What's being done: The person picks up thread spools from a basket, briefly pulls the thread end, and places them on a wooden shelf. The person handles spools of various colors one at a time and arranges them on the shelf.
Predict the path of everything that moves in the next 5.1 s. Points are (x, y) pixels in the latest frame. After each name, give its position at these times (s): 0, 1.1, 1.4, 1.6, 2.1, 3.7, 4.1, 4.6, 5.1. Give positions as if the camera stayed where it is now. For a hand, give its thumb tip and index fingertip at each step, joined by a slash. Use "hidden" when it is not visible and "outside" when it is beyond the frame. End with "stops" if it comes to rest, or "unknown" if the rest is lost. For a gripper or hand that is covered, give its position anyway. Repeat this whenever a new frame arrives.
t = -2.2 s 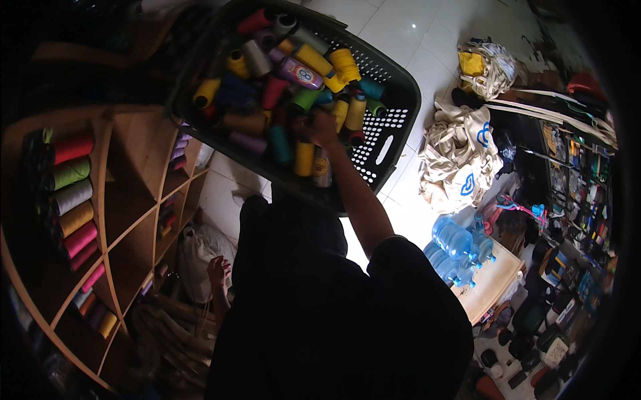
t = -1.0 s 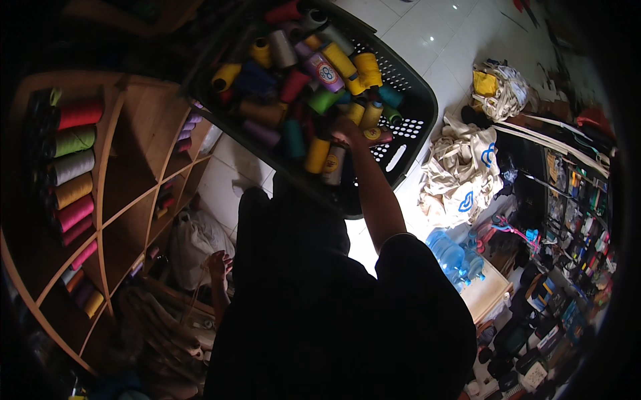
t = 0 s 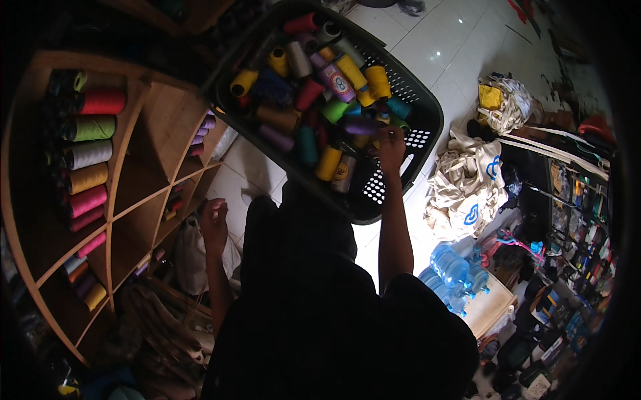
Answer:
dark purple thread spool: (361, 126) (159, 182) (141, 192) (131, 194) (107, 214) (91, 259) (96, 261) (94, 258) (91, 267)
left hand: (224, 205)/(224, 202) (170, 225)/(146, 205) (159, 234)/(126, 225) (150, 234)/(123, 230) (112, 259)/(116, 237) (98, 289)/(97, 264) (105, 284)/(102, 270) (109, 273)/(101, 273) (94, 294)/(98, 270)
right hand: (381, 132)/(382, 132) (182, 177)/(157, 170) (150, 191)/(140, 186) (137, 199)/(132, 191) (116, 223)/(106, 212) (97, 261)/(100, 260) (97, 268)/(102, 266) (94, 283)/(98, 278) (95, 268)/(97, 265)

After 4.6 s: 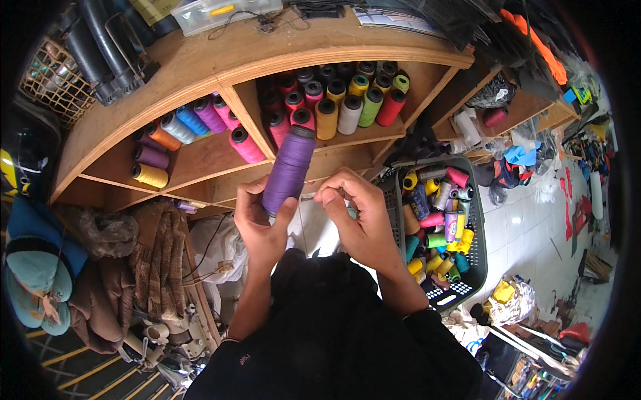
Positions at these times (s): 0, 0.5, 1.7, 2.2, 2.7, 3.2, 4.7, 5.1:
dark purple thread spool: (289, 172) (296, 176) (316, 178) (280, 179) (197, 182) (200, 141) (215, 130) (215, 130)
left hand: (290, 198)/(271, 187) (265, 193)/(283, 184) (312, 203)/(297, 183) (280, 200)/(277, 187) (216, 187)/(205, 181) (218, 149)/(206, 140) (213, 154)/(209, 150) (259, 201)/(289, 198)
right hand: (323, 197)/(322, 197) (317, 186)/(318, 187) (314, 185)/(323, 163) (291, 202)/(295, 170) (227, 200)/(222, 172) (219, 168)/(219, 141) (228, 179)/(224, 149) (266, 228)/(269, 201)

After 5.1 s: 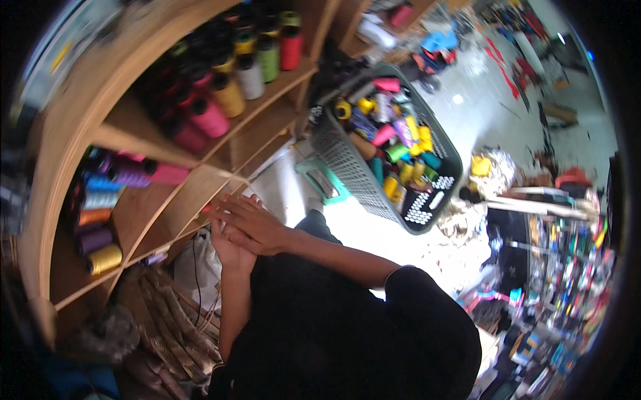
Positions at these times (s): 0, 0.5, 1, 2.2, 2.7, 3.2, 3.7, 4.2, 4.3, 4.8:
light purple thread spool: hidden hidden hidden hidden hidden hidden hidden (418, 162) (417, 154) (406, 142)
left hand: (210, 213)/(236, 192) (167, 202)/(163, 204) (159, 169)/(140, 170) (234, 195)/(276, 181) (250, 214)/(253, 218) (257, 255)/(253, 258) (273, 216)/(267, 218) (401, 163)/(394, 140) (405, 158)/(396, 130) (388, 154)/(382, 143)
right hand: (232, 236)/(219, 208) (315, 183)/(312, 177) (202, 225)/(185, 197) (284, 208)/(280, 185) (402, 177)/(408, 174) (373, 171)/(380, 175) (392, 176)/(401, 171) (430, 184)/(437, 166) (429, 180)/(436, 158) (427, 155)/(430, 144)

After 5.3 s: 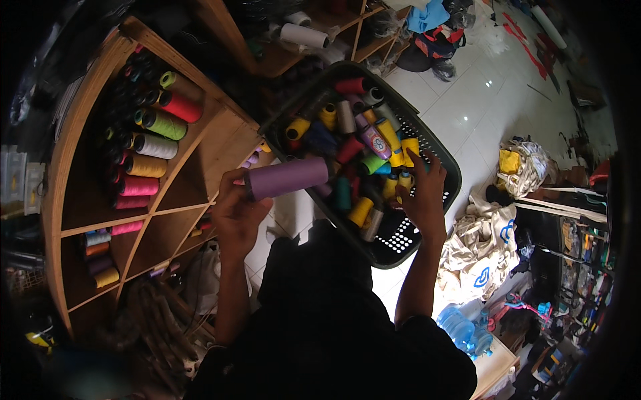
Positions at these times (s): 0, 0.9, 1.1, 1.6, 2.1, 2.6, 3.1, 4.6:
light purple thread spool: (288, 177) (279, 176) (276, 174) (269, 176) (269, 171) (220, 150) (205, 137) (207, 158)
left hand: (270, 198)/(262, 190) (270, 200)/(262, 191) (270, 200)/(261, 191) (267, 203)/(257, 196) (258, 198)/(250, 194) (209, 180)/(211, 169) (205, 163)/(206, 161) (210, 190)/(212, 206)
right hand: (393, 180)/(400, 157) (290, 191)/(289, 177) (284, 191)/(283, 182) (281, 192)/(278, 187) (300, 191)/(305, 187) (310, 218)/(312, 216) (318, 327)/(314, 323) (207, 178)/(219, 168)

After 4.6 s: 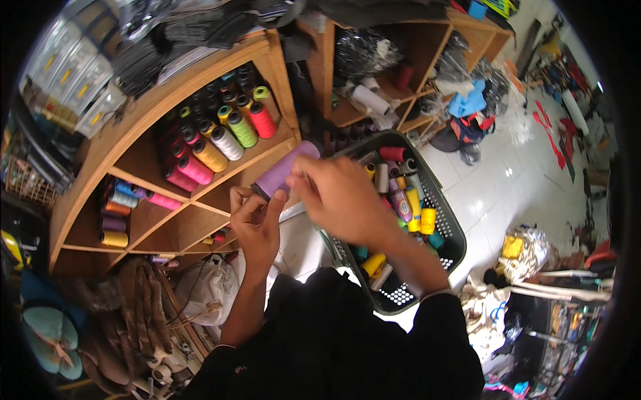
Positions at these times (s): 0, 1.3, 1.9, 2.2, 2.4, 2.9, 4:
light purple thread spool: (287, 169) (239, 205) (214, 187) (225, 199) (211, 189) (209, 197) (175, 216)
left hand: (280, 196)/(275, 209) (214, 221)/(223, 226) (204, 213)/(209, 219) (194, 224)/(202, 209) (194, 218)/(204, 210) (196, 224)/(204, 216) (180, 238)/(188, 230)
right hand: (294, 182)/(303, 179) (263, 205)/(264, 210) (239, 211)/(246, 218) (254, 181)/(249, 173) (246, 192)/(246, 147) (217, 208)/(220, 174) (192, 234)/(189, 207)

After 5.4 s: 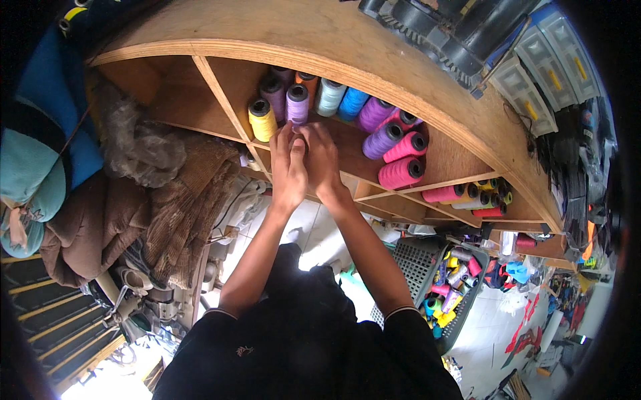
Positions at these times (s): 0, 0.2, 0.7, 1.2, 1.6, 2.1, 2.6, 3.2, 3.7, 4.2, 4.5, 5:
lilac thread spool with round label: (452, 300) (452, 300) (452, 300) (452, 300) (452, 300) (440, 307) (418, 314) (411, 314) stops
left hand: (297, 139)/(290, 123) (302, 138)/(295, 121) (309, 192)/(339, 196) (396, 284)/(407, 267) (290, 245)/(287, 239) (292, 265)/(287, 260) (313, 258)/(305, 254) (292, 266)/(286, 262) (295, 263)/(291, 260) (300, 266)/(296, 265) (293, 270)/(291, 269) (304, 259)/(300, 257)
right hand: (297, 144)/(301, 130) (297, 143)/(300, 130) (310, 235)/(309, 205) (410, 264)/(390, 240) (426, 296)/(427, 299) (429, 312)/(434, 316) (415, 316)/(423, 316) (399, 298)/(399, 297) (401, 299)/(401, 298) (398, 290)/(397, 290) (401, 293)/(400, 292) (405, 298)/(403, 297)

